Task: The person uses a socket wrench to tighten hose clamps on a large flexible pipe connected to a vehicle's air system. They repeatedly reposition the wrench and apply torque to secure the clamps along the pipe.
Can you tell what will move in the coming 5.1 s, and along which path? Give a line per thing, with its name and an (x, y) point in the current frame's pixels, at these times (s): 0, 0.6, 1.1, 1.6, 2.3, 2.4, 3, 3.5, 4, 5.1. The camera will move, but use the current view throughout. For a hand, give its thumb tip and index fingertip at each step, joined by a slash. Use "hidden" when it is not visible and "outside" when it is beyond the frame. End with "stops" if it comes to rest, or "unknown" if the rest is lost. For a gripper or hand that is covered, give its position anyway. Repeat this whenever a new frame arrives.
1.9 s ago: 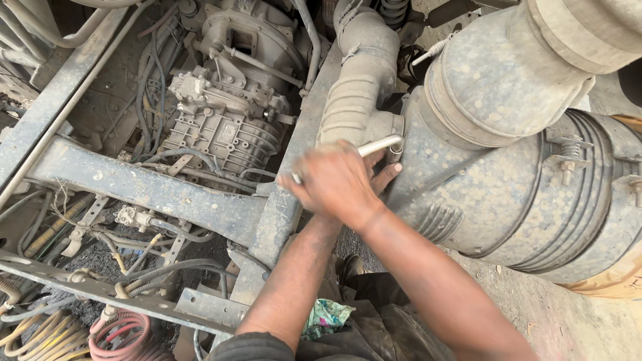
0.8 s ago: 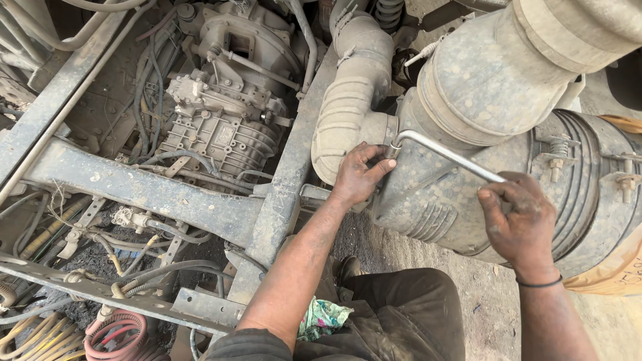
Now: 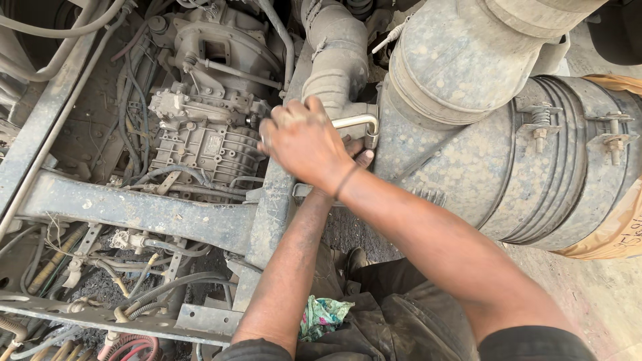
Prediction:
silver L-shaped socket wrench: (339, 123) (364, 105) (358, 144) (436, 129) (436, 135) (426, 155) (426, 153) (433, 148) (433, 144) (333, 90)
left hand: (344, 147)/(336, 141) (373, 171)/(361, 144) (337, 168)/(332, 153) (374, 152)/(370, 143) (375, 153)/(371, 144) (374, 154)/(372, 144) (375, 158)/(370, 146) (375, 160)/(369, 147) (376, 146)/(373, 134) (366, 161)/(365, 149)
right hand: (264, 147)/(279, 135) (316, 74)/(317, 81) (291, 209)/(318, 199) (488, 149)/(487, 143) (487, 167)/(483, 166) (473, 179)/(471, 175) (478, 179)/(475, 179) (490, 173)/(481, 165) (477, 182)/(470, 174) (304, 92)/(318, 89)

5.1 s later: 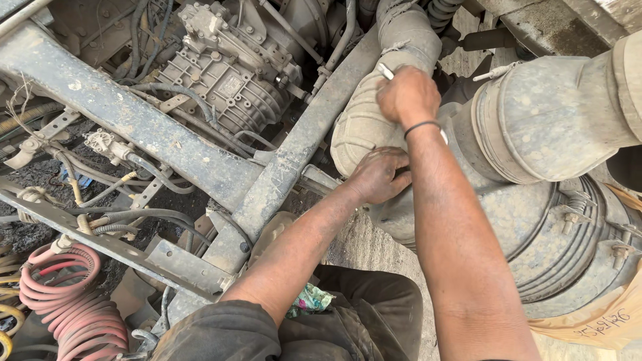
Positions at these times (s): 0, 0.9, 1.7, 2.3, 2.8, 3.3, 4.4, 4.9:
silver L-shaped socket wrench: (409, 96) (489, 172) (486, 179) (488, 177) (481, 182) (487, 185) (473, 185) (487, 178)
left hand: (410, 176)/(411, 165) (417, 177)/(412, 165) (417, 174)/(409, 165) (416, 171)/(411, 163) (428, 160)/(422, 150) (429, 167)/(422, 158) (435, 160)/(423, 157) (447, 157)/(437, 150)
right hand: (382, 86)/(393, 88) (527, 209)/(528, 202) (518, 214)/(524, 213) (521, 215)/(525, 211) (518, 211)/(522, 206) (526, 222)/(523, 212) (498, 211)/(503, 203) (510, 206)/(513, 200)

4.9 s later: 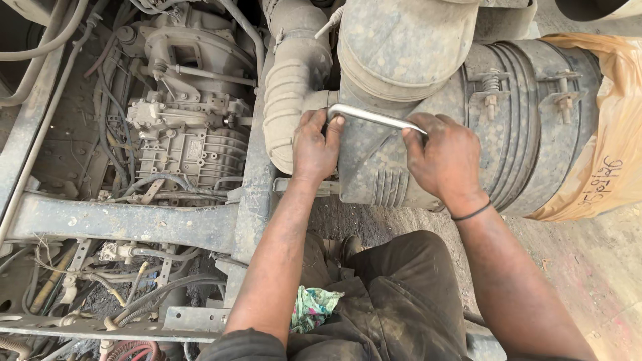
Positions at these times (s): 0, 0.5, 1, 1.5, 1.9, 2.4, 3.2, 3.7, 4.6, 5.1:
silver L-shaped socket wrench: (379, 118) (376, 108) (426, 39) (293, 131) (265, 92) (272, 94) (370, 145) (385, 137) (289, 149) (270, 134)
left hand: (338, 120)/(331, 118) (334, 117)/(324, 107) (327, 42)/(323, 25) (338, 91)/(339, 90) (358, 102)/(355, 92) (353, 129)/(345, 112) (350, 135)/(335, 131) (349, 131)/(331, 130) (338, 125)/(334, 119) (338, 129)/(332, 122)
right hand: (405, 133)/(410, 125) (406, 113)/(412, 103) (455, 65)/(456, 60) (267, 183)/(253, 173) (226, 106)/(239, 96) (263, 98)/(256, 86) (372, 185)/(382, 185) (411, 168)/(422, 147) (227, 197)/(215, 176) (214, 161)/(213, 157)

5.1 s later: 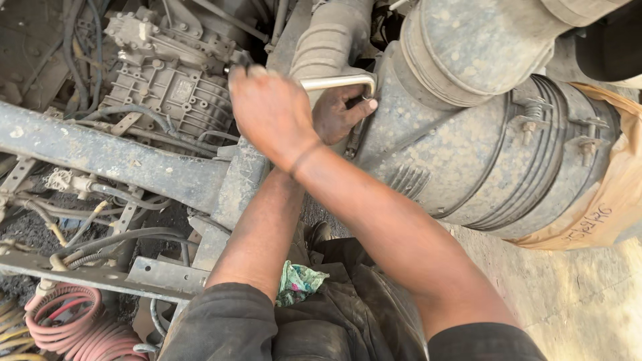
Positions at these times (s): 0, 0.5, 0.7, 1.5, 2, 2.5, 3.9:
silver L-shaped socket wrench: (313, 84) (419, 105) (368, 127) (434, 95) (451, 80) (362, 123) (323, 38)
left hand: (378, 103)/(370, 95) (382, 105)/(371, 96) (373, 105)/(369, 94) (385, 107)/(375, 99) (396, 91)/(389, 77) (385, 83)/(391, 79) (293, 142)/(295, 143)
right hand: (250, 92)/(249, 87) (436, 143)/(440, 137) (356, 135)/(360, 128) (478, 117)/(483, 116) (498, 113)/(498, 107) (362, 115)/(363, 103) (323, 55)/(341, 48)

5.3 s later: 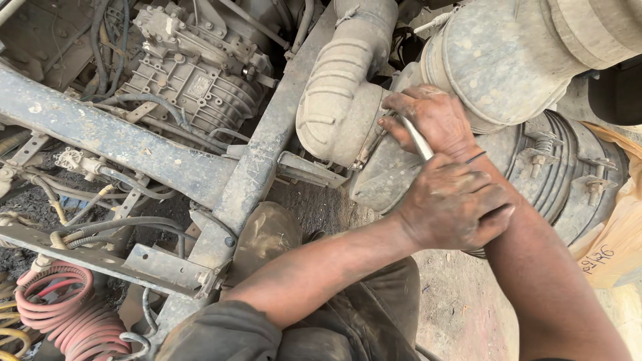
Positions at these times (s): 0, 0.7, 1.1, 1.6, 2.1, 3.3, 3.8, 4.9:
silver L-shaped socket wrench: (421, 143) (343, 88) (448, 134) (443, 130) (347, 70) (418, 131) (371, 62) (436, 141)
left hand: (509, 210)/(493, 199) (277, 24)/(290, 33) (544, 217)/(535, 199) (494, 206)/(506, 206) (280, 25)/(301, 32) (443, 181)/(429, 172) (333, 7)/(339, 23) (474, 211)/(485, 212)
right hand: (385, 121)/(390, 103) (382, 107)/(391, 99) (387, 117)/(393, 119) (402, 92)/(403, 95) (387, 105)/(400, 93) (397, 114)/(400, 100) (402, 103)/(413, 88) (410, 94)/(412, 93)

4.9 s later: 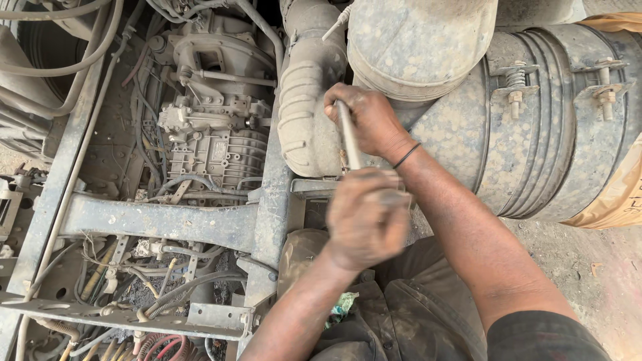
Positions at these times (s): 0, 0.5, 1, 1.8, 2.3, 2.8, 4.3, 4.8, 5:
silver L-shaped socket wrench: (350, 142) (288, 94) (326, 82) (394, 137) (282, 115) (330, 145) (283, 120) (319, 88) (303, 91)
left hand: (395, 197)/(398, 195) (235, 77)/(244, 77) (312, 68)/(321, 68) (425, 168)/(415, 142) (231, 109)/(259, 117) (326, 161)/(328, 154) (228, 120)/(245, 113) (302, 72)/(311, 72) (286, 75)/(292, 76)
right hand: (326, 108)/(330, 105) (324, 116)/(335, 106) (328, 113)/(350, 112) (333, 128)/(342, 114) (335, 129)/(346, 118) (344, 129)/(351, 113) (327, 126)/(336, 106) (324, 127)/(348, 112) (328, 125)/(346, 113)

